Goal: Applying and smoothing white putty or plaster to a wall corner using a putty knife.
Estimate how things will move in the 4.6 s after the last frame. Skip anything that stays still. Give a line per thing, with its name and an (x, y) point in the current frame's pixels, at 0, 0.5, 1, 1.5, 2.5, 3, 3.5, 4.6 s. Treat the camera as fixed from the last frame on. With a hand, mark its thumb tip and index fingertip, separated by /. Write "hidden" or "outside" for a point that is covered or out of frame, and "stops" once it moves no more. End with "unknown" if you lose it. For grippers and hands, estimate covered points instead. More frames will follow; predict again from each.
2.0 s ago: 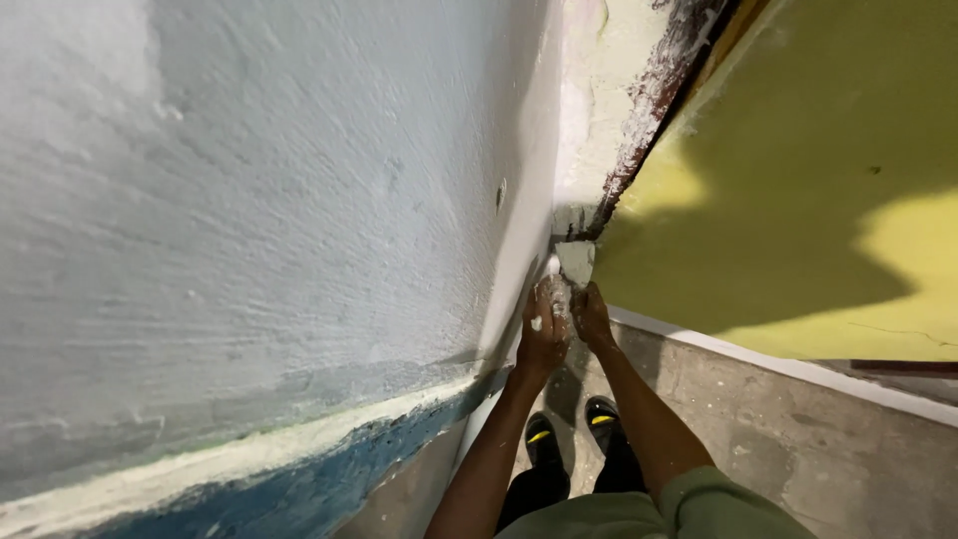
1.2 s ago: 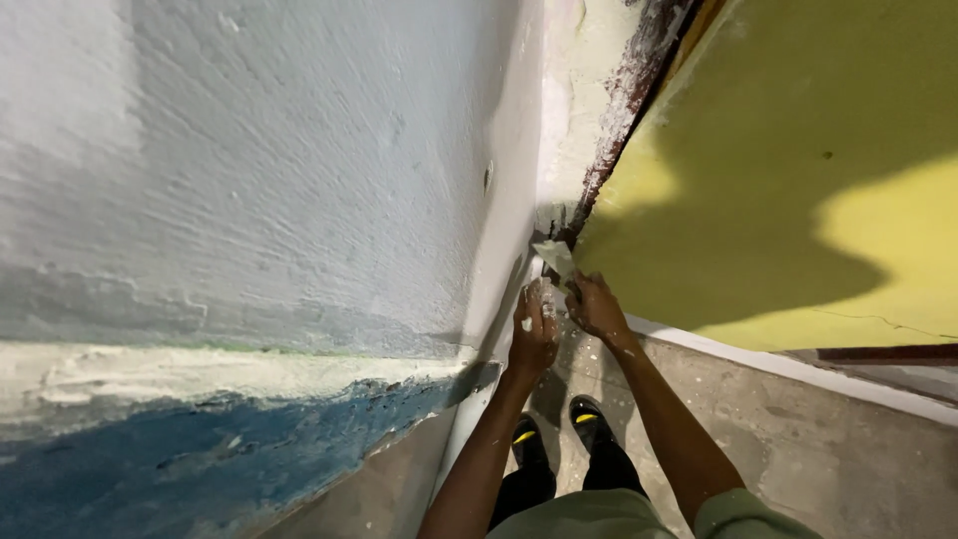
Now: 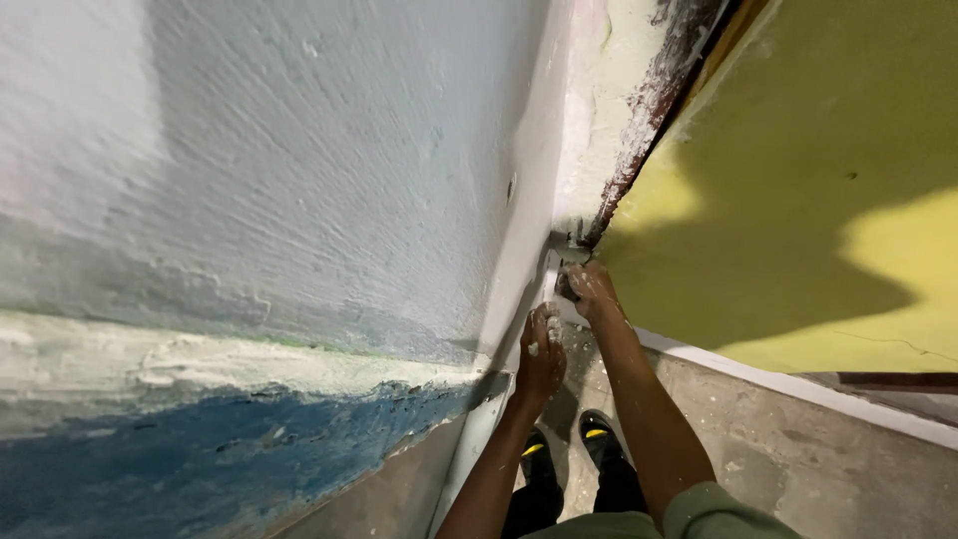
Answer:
putty knife with black and yellow handle: (570, 269) (583, 226) (579, 296) (572, 267) (574, 242) (584, 209) (581, 273) (577, 201)
small flat metal scraper: (551, 322) (552, 326) (548, 335) (557, 308) (545, 301) (544, 302) (544, 315) (548, 314)
left hand: (559, 345)/(554, 331) (552, 340)/(549, 316) (550, 349)/(540, 321) (562, 335)/(554, 313) (553, 321)/(542, 311) (551, 321)/(540, 295) (552, 336)/(543, 328) (552, 327)/(548, 301)
right hand: (570, 262)/(567, 264) (578, 240)/(579, 235) (583, 310)/(580, 303) (577, 257)/(576, 261) (580, 235)/(581, 238) (587, 209)/(587, 208) (582, 297)/(576, 286) (577, 201)/(577, 206)

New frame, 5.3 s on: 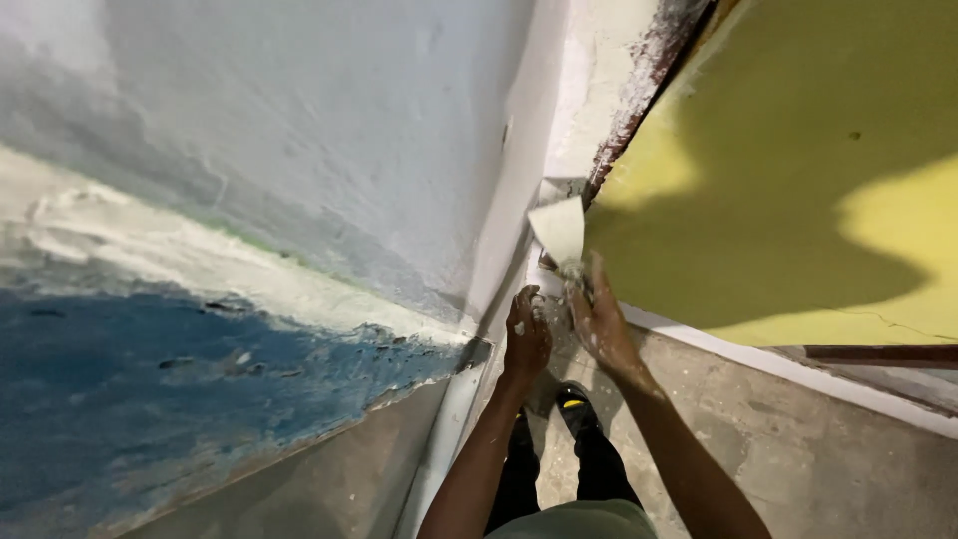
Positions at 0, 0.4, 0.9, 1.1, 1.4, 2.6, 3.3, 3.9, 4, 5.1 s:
putty knife with black and yellow handle: (566, 252) (597, 279) (596, 291) (576, 318) (526, 386) outside outside outside outside outside
small flat metal scraper: (537, 307) (541, 295) (536, 315) (512, 360) (472, 438) outside outside outside outside outside
left hand: (540, 319)/(532, 292) (546, 317)/(538, 303) (538, 329)/(525, 300) (521, 365)/(501, 346) (488, 441)/(469, 423) outside outside outside outside outside
right hand: (570, 290)/(592, 249) (599, 316)/(601, 292) (611, 325)/(607, 309) (596, 347)/(586, 324) (554, 412)/(539, 389) outside outside outside outside outside

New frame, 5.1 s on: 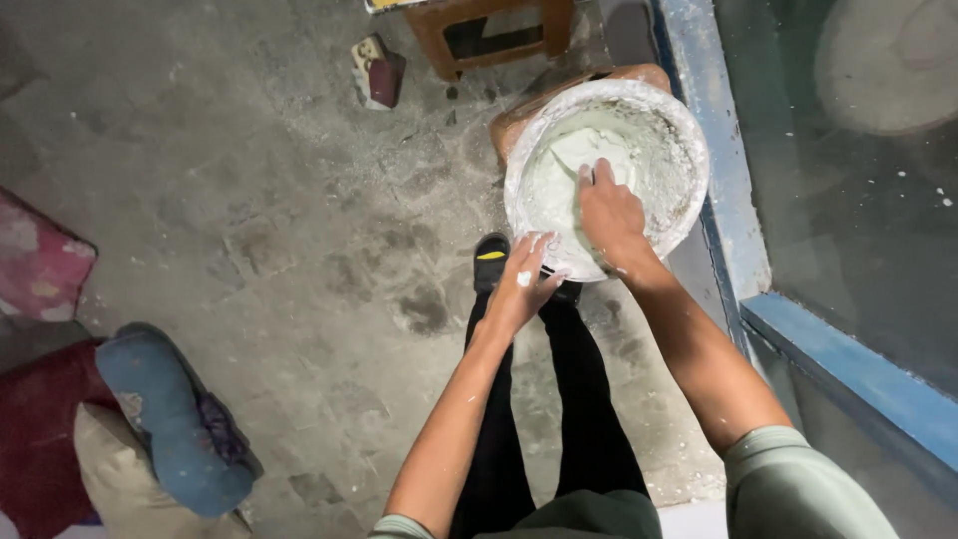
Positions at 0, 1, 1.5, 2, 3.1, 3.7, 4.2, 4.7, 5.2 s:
putty knife with black and yellow handle: (576, 172) (574, 188) (564, 201) (565, 207) (578, 204) (583, 196) (600, 216) (620, 157) (593, 214)
right hand: (592, 202)/(588, 173) (582, 209)/(585, 197) (579, 214)/(579, 202) (578, 222)/(576, 208) (600, 219)/(599, 209) (604, 208)/(601, 195) (617, 226)/(618, 213) (634, 176)/(630, 165) (616, 228)/(612, 219)

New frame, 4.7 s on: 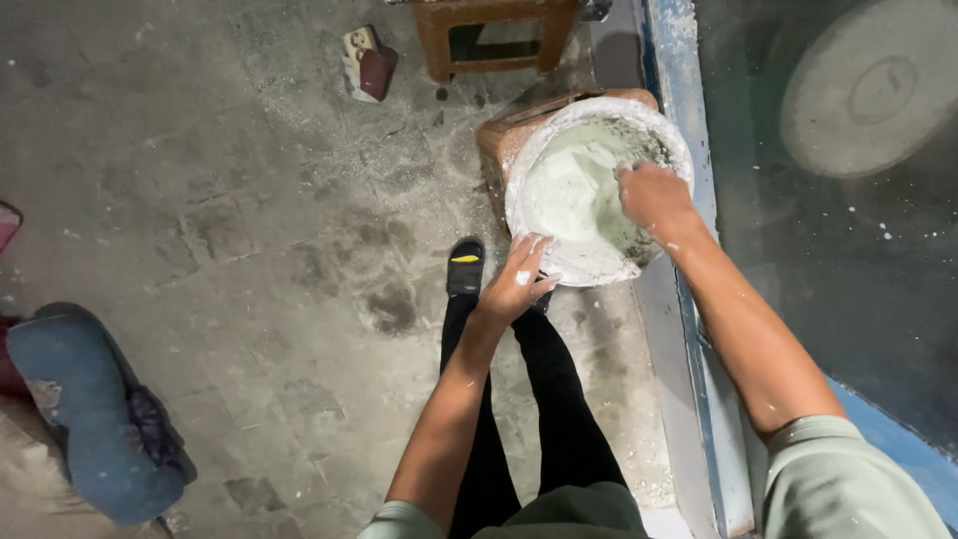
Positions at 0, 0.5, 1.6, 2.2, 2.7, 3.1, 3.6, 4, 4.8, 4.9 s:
putty knife with black and yellow handle: (614, 171) (583, 222) (585, 212) (582, 186) (584, 185) (591, 215) (578, 231) (590, 251) (595, 223) (592, 218)
right hand: (625, 190)/(621, 180) (604, 237)/(600, 228) (605, 224)/(601, 215) (610, 208)/(602, 183) (610, 203)/(604, 180) (612, 230)/(607, 218) (582, 244)/(592, 245) (607, 262)/(605, 252) (603, 231)/(605, 243) (601, 231)/(599, 237)

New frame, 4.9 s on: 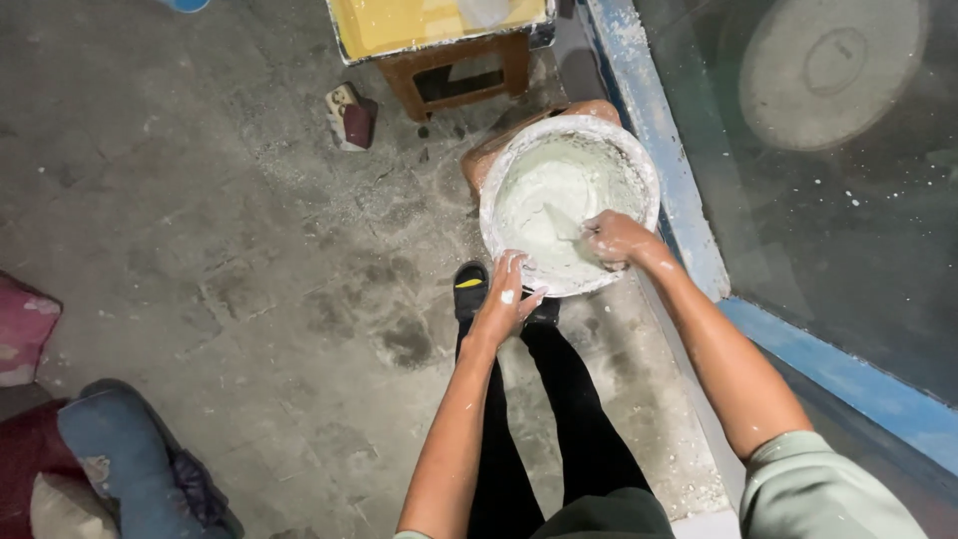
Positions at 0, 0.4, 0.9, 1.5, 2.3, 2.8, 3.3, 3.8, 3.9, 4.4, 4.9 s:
putty knife with black and yellow handle: (573, 229) (552, 229) (551, 242) (550, 224) (557, 222) (547, 245) (555, 241) (569, 226) (560, 233) (558, 247) (559, 245)
right hand: (583, 240)/(584, 246) (560, 236)/(566, 241) (553, 241)/(546, 247) (557, 231)/(557, 221) (567, 236)/(561, 218) (566, 251)/(567, 246) (573, 247)/(568, 239) (579, 241)/(585, 234) (572, 247)/(581, 244) (564, 244)/(568, 259) (566, 240)/(557, 246)

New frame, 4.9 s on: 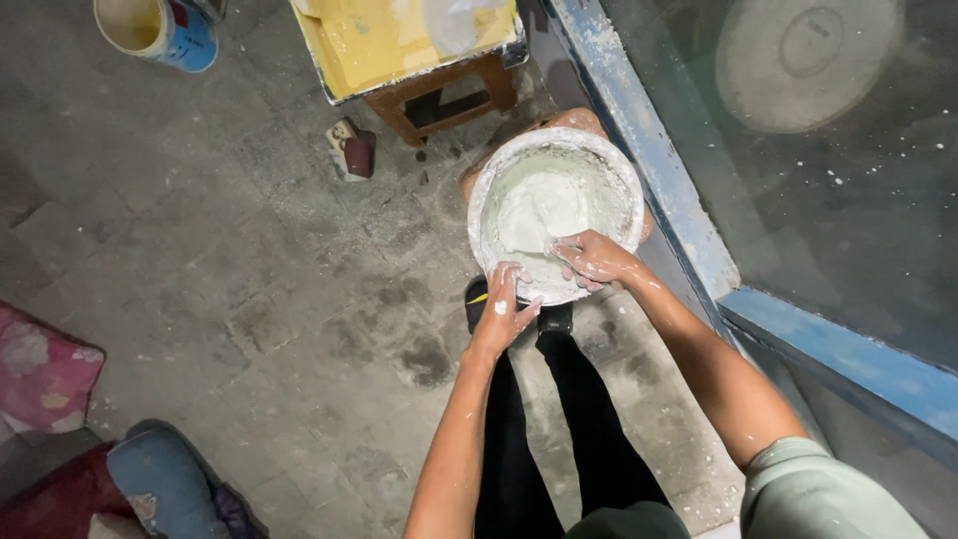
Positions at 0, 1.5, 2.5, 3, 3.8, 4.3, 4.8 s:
putty knife with black and yellow handle: (551, 255) (593, 278) (719, 359) outside outside outside outside
small flat metal scraper: (521, 302) (485, 282) (594, 267) outside outside outside outside
left hand: (540, 303)/(525, 276) (497, 283)/(496, 269) (612, 261)/(618, 250) outside outside outside outside
right hand: (557, 249)/(550, 256) (605, 291)/(587, 294) (726, 397)/(688, 384) outside outside outside outside

